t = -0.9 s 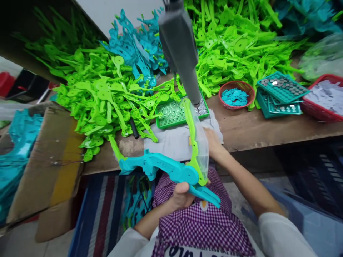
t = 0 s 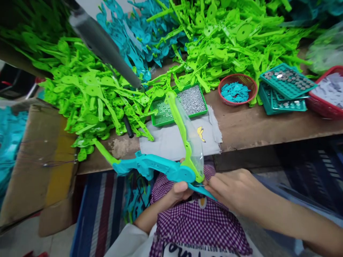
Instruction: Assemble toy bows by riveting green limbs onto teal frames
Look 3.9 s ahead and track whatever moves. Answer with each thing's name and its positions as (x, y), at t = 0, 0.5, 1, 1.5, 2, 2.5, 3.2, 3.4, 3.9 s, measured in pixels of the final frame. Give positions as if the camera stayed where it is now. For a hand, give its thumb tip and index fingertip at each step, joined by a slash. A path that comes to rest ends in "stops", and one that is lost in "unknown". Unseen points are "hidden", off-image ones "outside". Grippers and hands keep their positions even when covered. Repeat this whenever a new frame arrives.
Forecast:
teal toy bow with green limbs: (145, 165) (146, 163) (158, 157) (158, 154) (153, 152) (158, 149) (161, 142) (157, 144) (160, 142)
grey corded electric screwdriver: (102, 46) (102, 46) (102, 46) (102, 46) (102, 46) (102, 46) (102, 46) (102, 46) (127, 72)
small metal hand screwdriver: (208, 186) (213, 178) (226, 131) (223, 131) (219, 131) (213, 131) stops
left hand: (184, 184)/(198, 169) (187, 175)/(200, 165) (200, 157)/(202, 154) (204, 159)/(204, 155) (201, 163)/(202, 156) (203, 152)/(203, 147) (202, 141)/(214, 158) (193, 159)/(199, 158) (177, 143)/(179, 134)
right hand: (210, 188)/(216, 193) (217, 182)/(221, 188) (228, 131)/(227, 127) (178, 78)/(202, 31) (192, 106)/(198, 91) (238, 114)/(242, 105) (236, 123)/(233, 121) (219, 99)/(227, 76) (132, 91)/(140, 84)

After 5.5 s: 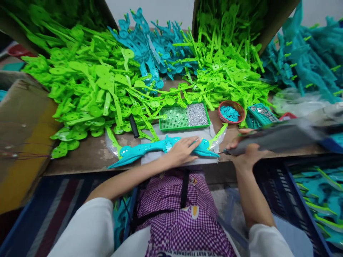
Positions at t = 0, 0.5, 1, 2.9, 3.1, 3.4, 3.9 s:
grey corded electric screwdriver: (271, 139) (262, 131) (216, 123) (167, 126) (167, 129) (168, 129) (171, 125)
left hand: (200, 160)/(205, 146) (222, 150)/(224, 155) (209, 145)/(202, 127) (182, 142)/(178, 132) (181, 144)/(178, 136) (180, 143)/(177, 136) (177, 140)/(174, 134)
right hand: (249, 141)/(238, 131) (238, 137)/(232, 129) (232, 133)/(227, 122) (283, 125)/(284, 129) (292, 122)/(292, 124) (296, 122)/(296, 125) unknown

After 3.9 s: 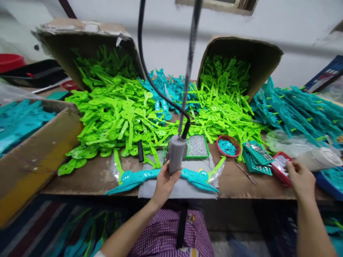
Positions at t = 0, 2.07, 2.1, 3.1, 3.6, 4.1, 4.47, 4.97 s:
teal toy bow with green limbs: (166, 176) (167, 176) (168, 175) (166, 176) (167, 179) (159, 182) stops
grey corded electric screwdriver: (176, 154) (194, 129) stops
small hammer with black handle: (140, 151) (140, 151) (140, 151) (140, 151) (140, 151) (140, 148) (127, 139) (137, 150)

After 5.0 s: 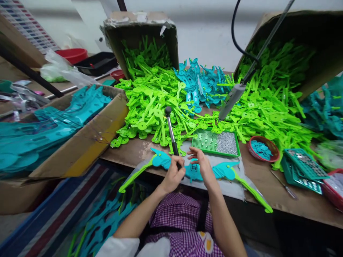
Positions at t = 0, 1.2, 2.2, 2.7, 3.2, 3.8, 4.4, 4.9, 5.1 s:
teal toy bow with green limbs: (194, 170) (197, 166) (196, 165) (209, 169) (207, 174) (209, 172) (204, 174) stops
small hammer with black handle: (172, 136) (241, 191) (268, 208) (242, 195) (218, 183) (184, 177) (180, 179) (165, 179) (157, 167)
left hand: (187, 169)/(182, 166) (218, 178)/(222, 165) (218, 177)/(222, 164) (237, 181)/(240, 169) (162, 171)/(162, 162) (154, 175)/(150, 178) (152, 180)/(151, 183) (150, 183)/(150, 189) (150, 184)/(149, 181)
right hand: (196, 148)/(187, 147) (243, 203)/(242, 189) (268, 221)/(273, 213) (201, 156)/(202, 148) (218, 198)/(221, 182) (188, 184)/(184, 172) (183, 186)/(180, 173) (173, 188)/(167, 177) (162, 173)/(157, 162)

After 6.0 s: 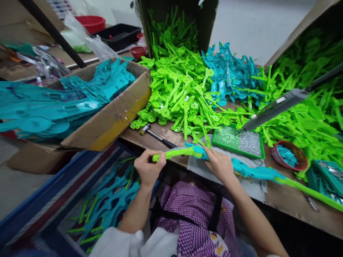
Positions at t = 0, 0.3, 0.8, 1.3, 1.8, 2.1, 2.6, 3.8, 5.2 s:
teal toy bow with green limbs: (240, 168) (244, 166) (247, 158) (248, 161) (246, 163) (233, 159) (232, 158) (233, 160) (240, 158)
left hand: (163, 155)/(162, 156) (158, 144)/(170, 132) (187, 130)/(186, 133) (190, 146)/(191, 140) (187, 145)/(187, 141) (178, 136)/(178, 135) (176, 132)/(175, 132) (185, 144)/(180, 133) (171, 138)/(167, 127)
right hand: (204, 161)/(202, 149) (203, 160)/(204, 149) (196, 168)/(190, 166) (203, 160)/(199, 160) (200, 161)/(199, 168) (282, 185)/(284, 181) (307, 173)/(310, 174) unknown

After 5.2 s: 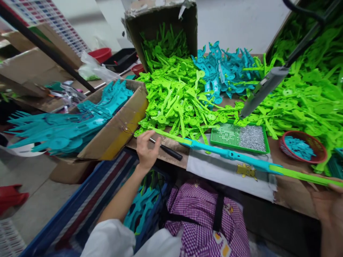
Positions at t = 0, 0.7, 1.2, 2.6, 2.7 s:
teal toy bow with green limbs: (232, 154) (238, 148) (243, 148) (248, 157) (249, 157)
left hand: (162, 141)/(157, 133) (217, 147)/(209, 146) (210, 144)/(212, 137) (225, 157)/(233, 146) (227, 154)/(232, 146)

